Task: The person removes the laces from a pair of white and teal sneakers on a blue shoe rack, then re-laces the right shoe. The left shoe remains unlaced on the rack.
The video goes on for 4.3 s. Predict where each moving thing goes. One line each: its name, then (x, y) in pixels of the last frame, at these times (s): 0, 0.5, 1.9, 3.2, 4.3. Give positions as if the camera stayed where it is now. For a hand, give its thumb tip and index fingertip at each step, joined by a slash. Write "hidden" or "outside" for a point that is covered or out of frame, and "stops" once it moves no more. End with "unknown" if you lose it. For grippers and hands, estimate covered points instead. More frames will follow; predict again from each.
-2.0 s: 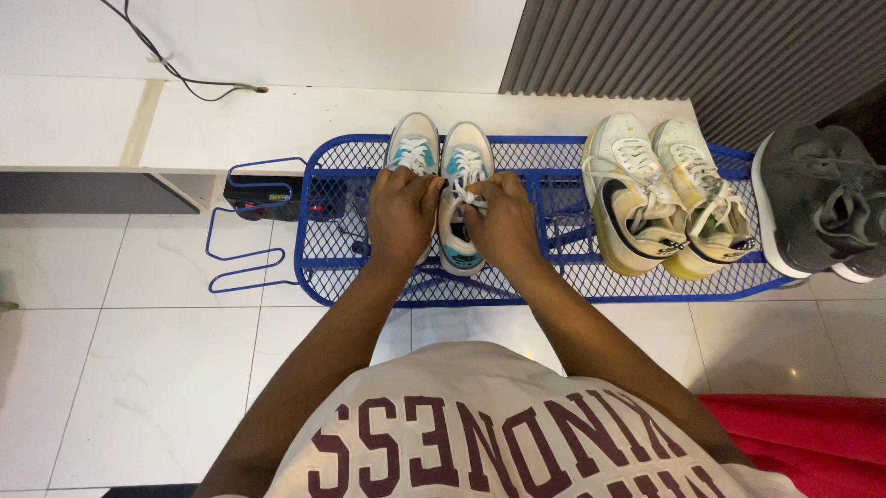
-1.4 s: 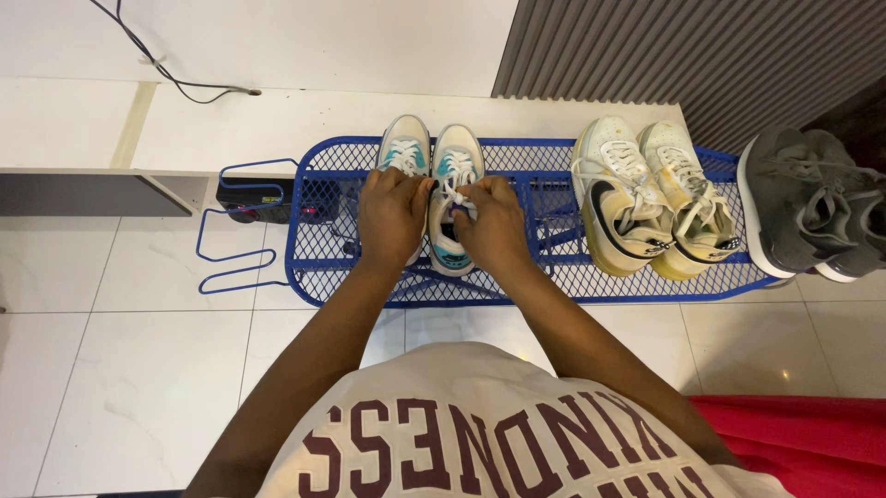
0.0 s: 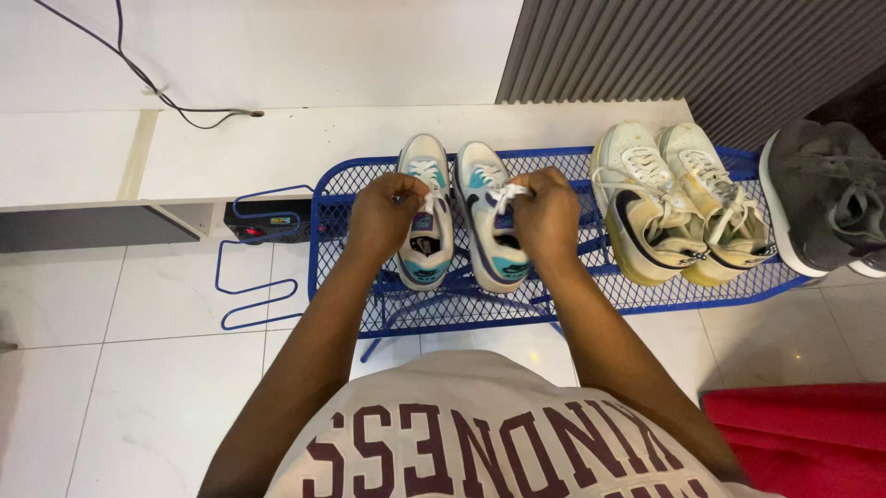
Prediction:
left hand: (419, 199)/(420, 192) (417, 178)/(429, 170) (429, 188)/(427, 186) (424, 208)/(420, 206) (418, 188)/(423, 189)
right hand: (523, 194)/(514, 185) (475, 198)/(471, 179) (441, 203)/(444, 162) (436, 205)/(425, 178) (439, 189)/(435, 178)

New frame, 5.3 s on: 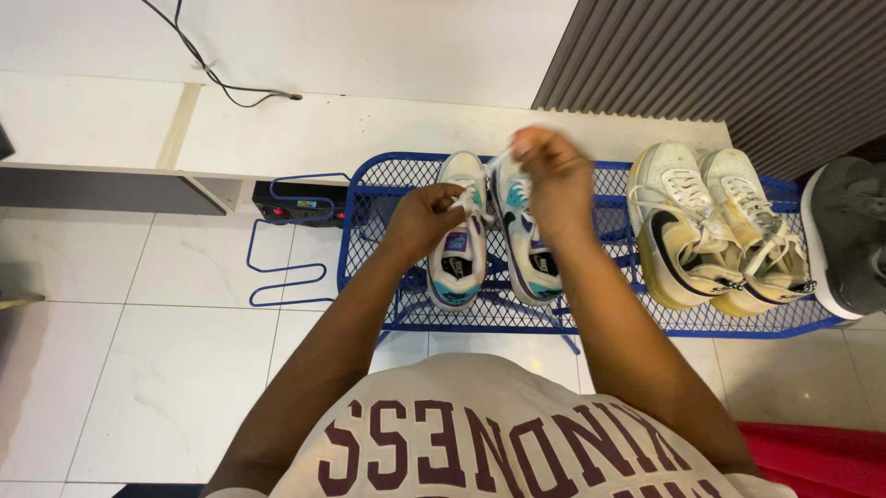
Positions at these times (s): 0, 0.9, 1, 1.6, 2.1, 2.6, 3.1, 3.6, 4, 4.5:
white and teal sneaker: (458, 231) (462, 234) (462, 234) (448, 224) (440, 232) stops
white shoelace: (472, 198) (462, 211) (462, 212) (449, 204) (432, 208) (430, 208) (441, 205) (433, 199) (439, 203) (447, 195)
left hand: (468, 213)/(462, 196) (368, 174)/(352, 161) (427, 200)/(383, 172) (423, 230)/(427, 203) (421, 237)/(420, 212) (425, 239)/(423, 212) (422, 206)/(424, 208) (430, 235)/(411, 184) (428, 233)/(424, 207) (456, 213)/(446, 222)
right hand: (517, 142)/(513, 144) (504, 198)/(499, 165) (490, 223)/(484, 187) (470, 237)/(474, 203) (439, 230)/(444, 217) (451, 205)/(451, 203) (453, 198)/(450, 197) (445, 194)/(444, 184) (446, 207)/(450, 188) (451, 226)/(466, 210)

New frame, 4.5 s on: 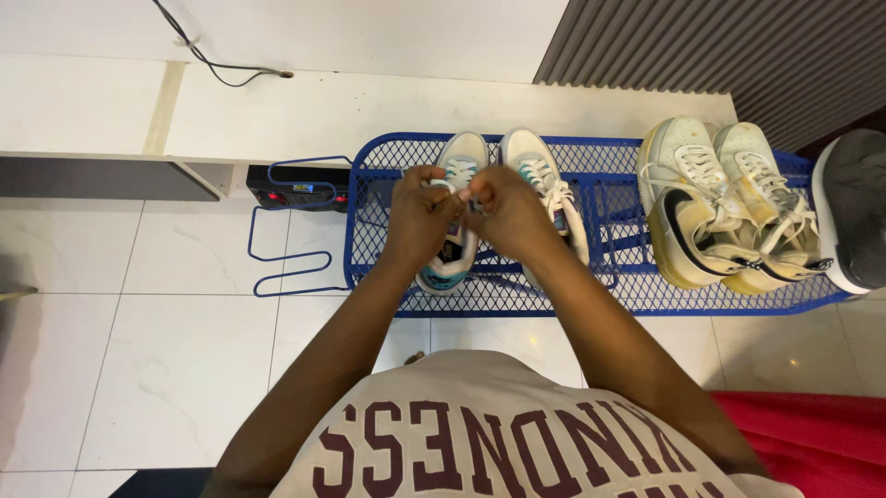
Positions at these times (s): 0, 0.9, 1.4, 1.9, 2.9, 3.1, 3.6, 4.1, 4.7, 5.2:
left hand: (467, 197)/(456, 207) (391, 164)/(398, 160) (436, 199)/(437, 202) (353, 161)/(359, 165) (451, 213)/(445, 199) (448, 214)/(445, 198) (443, 212)/(442, 197) (443, 213)/(442, 198) (466, 202)/(468, 189) (453, 191)/(450, 187)
right hand: (463, 212)/(478, 194) (482, 223)/(488, 204) (480, 222)/(484, 204) (488, 222)/(491, 202) (489, 183)/(481, 178) (460, 215)/(463, 204) (458, 212)/(456, 201) (468, 208)/(471, 183) (474, 201)/(482, 185) (480, 213)/(488, 202)

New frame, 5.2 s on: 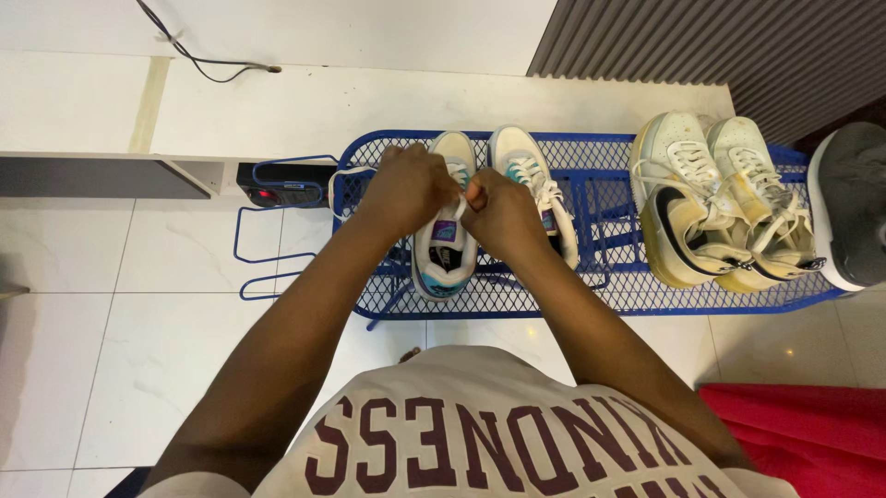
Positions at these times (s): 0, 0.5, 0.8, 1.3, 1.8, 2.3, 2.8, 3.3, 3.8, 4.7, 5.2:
white and teal sneaker: (447, 217) (446, 214) (448, 214) (448, 214) (445, 215) (440, 221) (454, 193) (452, 182) (426, 172) (451, 161) (461, 164)
white shoelace: (455, 176) (456, 175) (440, 185) (447, 185) (453, 171) (441, 191) (449, 172) (446, 159) (433, 172) (448, 148) (457, 163)
left hand: (441, 191)/(437, 187) (447, 203)/(450, 199) (375, 153)/(385, 130) (414, 162)/(413, 161) (453, 197)/(455, 189) (428, 216)/(423, 191) (427, 199)/(426, 183) (422, 193)/(417, 180) (409, 179)/(405, 166) (422, 173)/(420, 158) (413, 172)/(411, 161)
right hand: (467, 214)/(476, 203) (464, 210)/(475, 196) (473, 215)/(481, 196) (475, 213)/(480, 193) (458, 206)/(454, 180) (462, 189)/(455, 175) (460, 186)/(456, 187) (443, 213)/(451, 190) (482, 211)/(482, 220) (456, 180)/(480, 173) (510, 191)/(512, 181)

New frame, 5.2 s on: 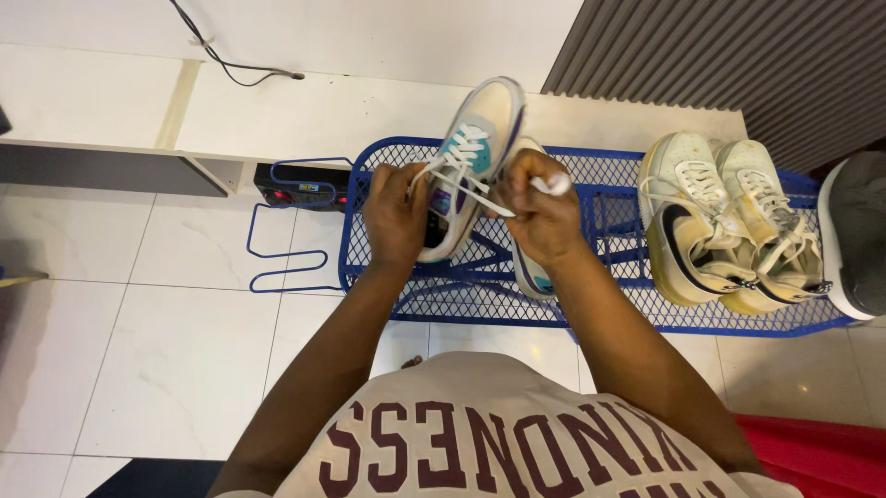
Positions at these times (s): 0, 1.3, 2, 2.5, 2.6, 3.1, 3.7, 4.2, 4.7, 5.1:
white and teal sneaker: (469, 169) (446, 213) (446, 211) (448, 216) stops
white shoelace: (465, 166) (442, 183) (447, 176) (457, 181) (455, 180) (453, 180) (453, 185) (459, 181) (469, 181) (452, 187)
left hand: (423, 175)/(422, 164) (435, 206)/(431, 194) (438, 174)/(423, 155) (450, 180)/(446, 179) (434, 165)/(434, 163) (427, 152)/(433, 154) (411, 148)/(409, 141) (439, 176)/(434, 174) (461, 194)/(461, 192) (421, 168)/(392, 138)
right hand: (515, 195)/(518, 186) (447, 188)/(454, 179) (460, 201)/(471, 195) (469, 205)/(476, 204) (473, 208)/(481, 206) (475, 210)/(484, 208) (479, 211)/(486, 209) (476, 213)/(486, 208) (474, 213)/(485, 207) (466, 208)/(468, 183)

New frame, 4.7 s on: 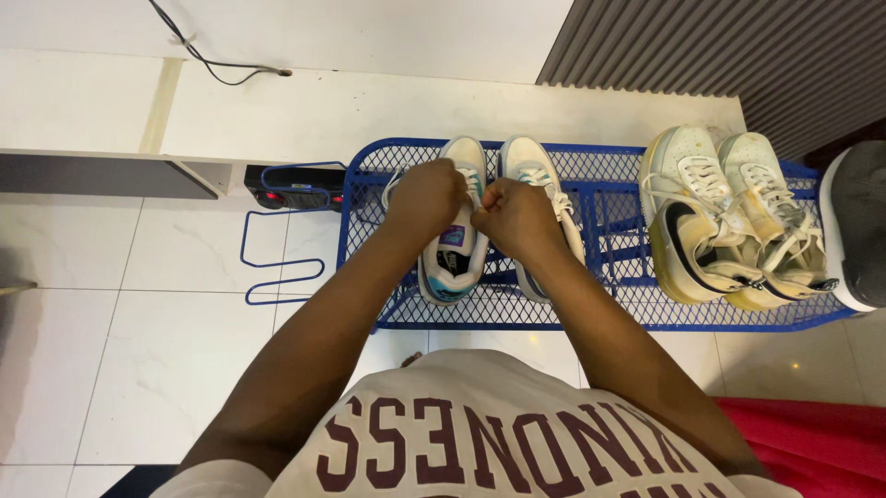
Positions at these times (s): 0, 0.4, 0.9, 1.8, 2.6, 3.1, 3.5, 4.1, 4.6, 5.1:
white and teal sneaker: (455, 221) (452, 220) (455, 217) (450, 239) (442, 246) (450, 244) stops
white shoelace: (468, 183) (450, 189) (461, 182) (445, 204) (456, 211) (451, 206) (456, 203) (457, 200) (445, 197) (438, 201)
left hand: (460, 196)/(460, 194) (418, 171)/(386, 139) (448, 205)/(442, 194) (436, 222)/(430, 219) (431, 234)/(425, 232) (436, 222)/(423, 222) (441, 222)/(432, 220) (435, 185)/(429, 182) (412, 148)/(414, 145) (401, 168)/(400, 157)
right hand: (475, 218)/(486, 211) (466, 212)/(468, 186) (467, 192)/(468, 169) (460, 213)/(450, 205) (488, 196)/(476, 179) (453, 228)/(452, 223) (463, 216)/(470, 199) (474, 243)/(484, 223) (479, 241)/(489, 219) (472, 242)/(483, 220)

